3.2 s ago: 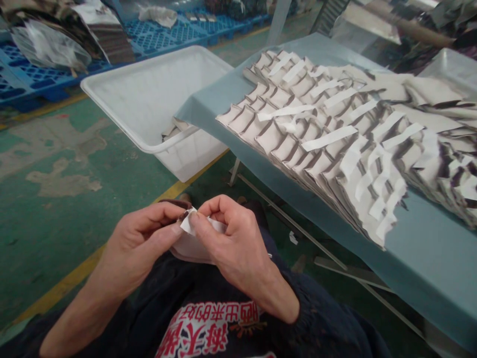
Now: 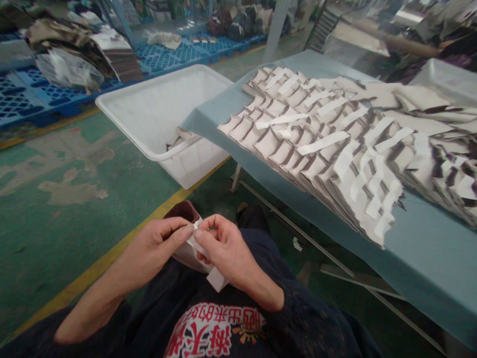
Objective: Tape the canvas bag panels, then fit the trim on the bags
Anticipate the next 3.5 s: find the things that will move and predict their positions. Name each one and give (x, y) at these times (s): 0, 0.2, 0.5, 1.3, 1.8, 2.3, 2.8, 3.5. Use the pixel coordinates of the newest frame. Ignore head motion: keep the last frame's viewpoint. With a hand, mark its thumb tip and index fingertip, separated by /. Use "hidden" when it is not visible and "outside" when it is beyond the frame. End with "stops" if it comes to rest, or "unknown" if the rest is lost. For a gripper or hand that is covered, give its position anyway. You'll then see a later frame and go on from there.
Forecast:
beige canvas bag with brown lining: (189, 239) (191, 236) (193, 232) (207, 223) (208, 222) (208, 221) (208, 234) (213, 233)
white tape strip: (207, 261) (206, 243) (212, 234) (222, 236) (225, 242) (226, 243) (226, 246) (218, 262)
left hand: (197, 231)/(189, 249) (199, 217)/(193, 236) (201, 204)/(196, 220) (213, 219)/(198, 241) (220, 223)/(210, 242) (221, 222)/(216, 241) (218, 222)/(209, 242) (212, 216)/(206, 238)

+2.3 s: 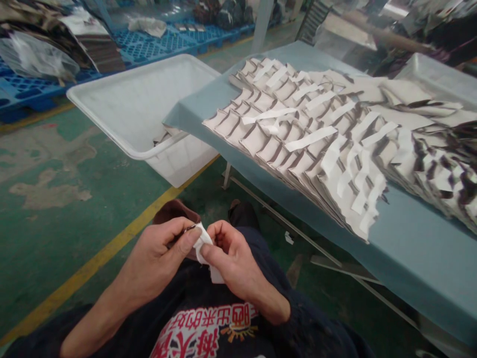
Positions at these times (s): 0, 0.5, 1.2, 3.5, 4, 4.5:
beige canvas bag with brown lining: (186, 229) (186, 246) (196, 235) (196, 241) (197, 255) (193, 247)
white tape strip: (206, 252) (205, 255) (186, 282) (187, 312) (177, 318) (185, 323)
left hand: (200, 229)/(195, 249) (196, 230)/(187, 252) (181, 229)/(178, 251) unknown
right hand: (196, 248)/(208, 245) (187, 246)/(208, 246) (147, 265)/(174, 218) (191, 262)/(203, 264) (184, 263)/(199, 266) (161, 308)/(187, 287)

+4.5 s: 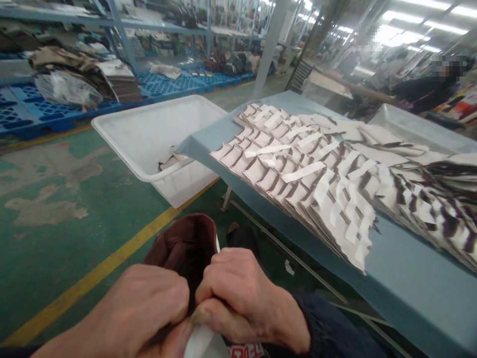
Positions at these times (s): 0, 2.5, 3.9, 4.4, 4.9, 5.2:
beige canvas bag with brown lining: (191, 273) (168, 152) (168, 152) (168, 152) hidden hidden
beige canvas bag with brown lining: (224, 151) (224, 151) hidden hidden (194, 240) (199, 242)
left hand: (187, 302)/(159, 337) (224, 145)/(215, 145) unknown
right hand: (188, 322)/(201, 309) (241, 178)/(228, 189) unknown

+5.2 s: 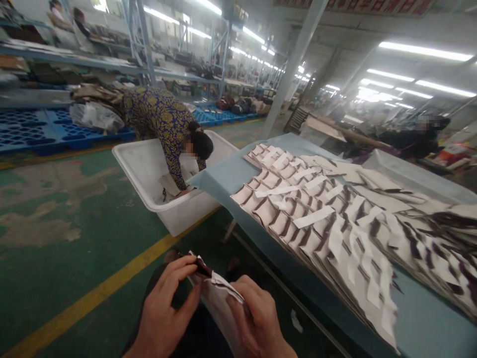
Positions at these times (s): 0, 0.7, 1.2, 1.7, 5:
beige canvas bag with brown lining: (216, 300) (239, 317) (246, 334) (247, 341) hidden
left hand: (195, 278)/(197, 271) (222, 298)/(221, 313) (228, 306)/(223, 330) (232, 305)/(230, 329) unknown
right hand: (230, 294)/(219, 301) (217, 308)/(230, 298) (225, 314)/(234, 307) (235, 301)/(231, 313) (292, 177)/(285, 177)

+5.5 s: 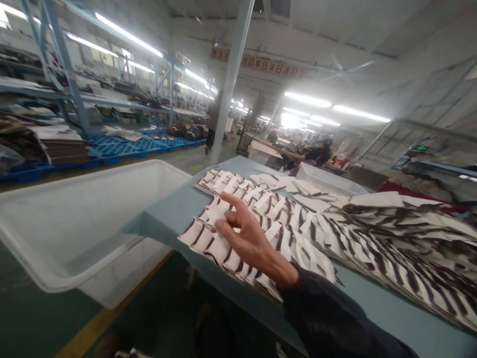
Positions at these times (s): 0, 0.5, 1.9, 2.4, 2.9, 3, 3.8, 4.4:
white tape strip: (219, 213) outside outside outside outside outside outside outside
right hand: (216, 222)/(216, 198) outside outside outside outside outside outside outside

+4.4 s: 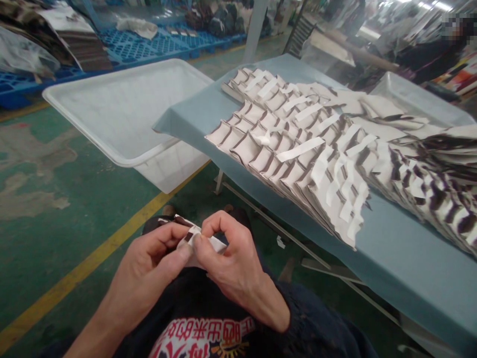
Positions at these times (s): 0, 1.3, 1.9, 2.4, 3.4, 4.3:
beige canvas bag with brown lining: (191, 251) (185, 288) (175, 279) (185, 260) (179, 274) (184, 292)
white tape strip: (206, 244) (180, 286) (177, 310) (184, 292) (187, 308) (184, 330)
left hand: (193, 244)/(197, 244) (164, 257)/(175, 270) (158, 274)/(173, 284) (163, 253)/(182, 257) (171, 259)/(151, 294) (184, 281)/(134, 311)
right hand: (197, 242)/(204, 247) (190, 244)/(191, 239) (176, 278)/(195, 272) (185, 261)/(195, 259) (190, 271)/(193, 276) (180, 285)/(199, 278)

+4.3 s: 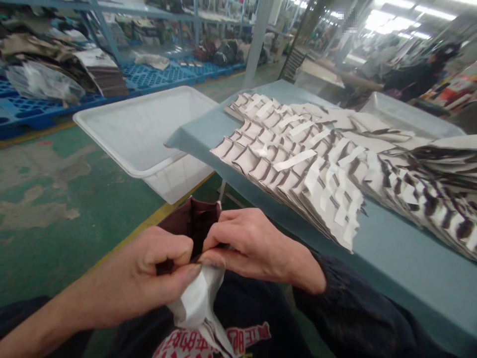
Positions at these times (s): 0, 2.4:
beige canvas bag with brown lining: (197, 268) (197, 248)
left hand: (196, 261)/(160, 279) (160, 222)/(132, 238)
right hand: (195, 260)/(208, 260) (218, 223)/(225, 229)

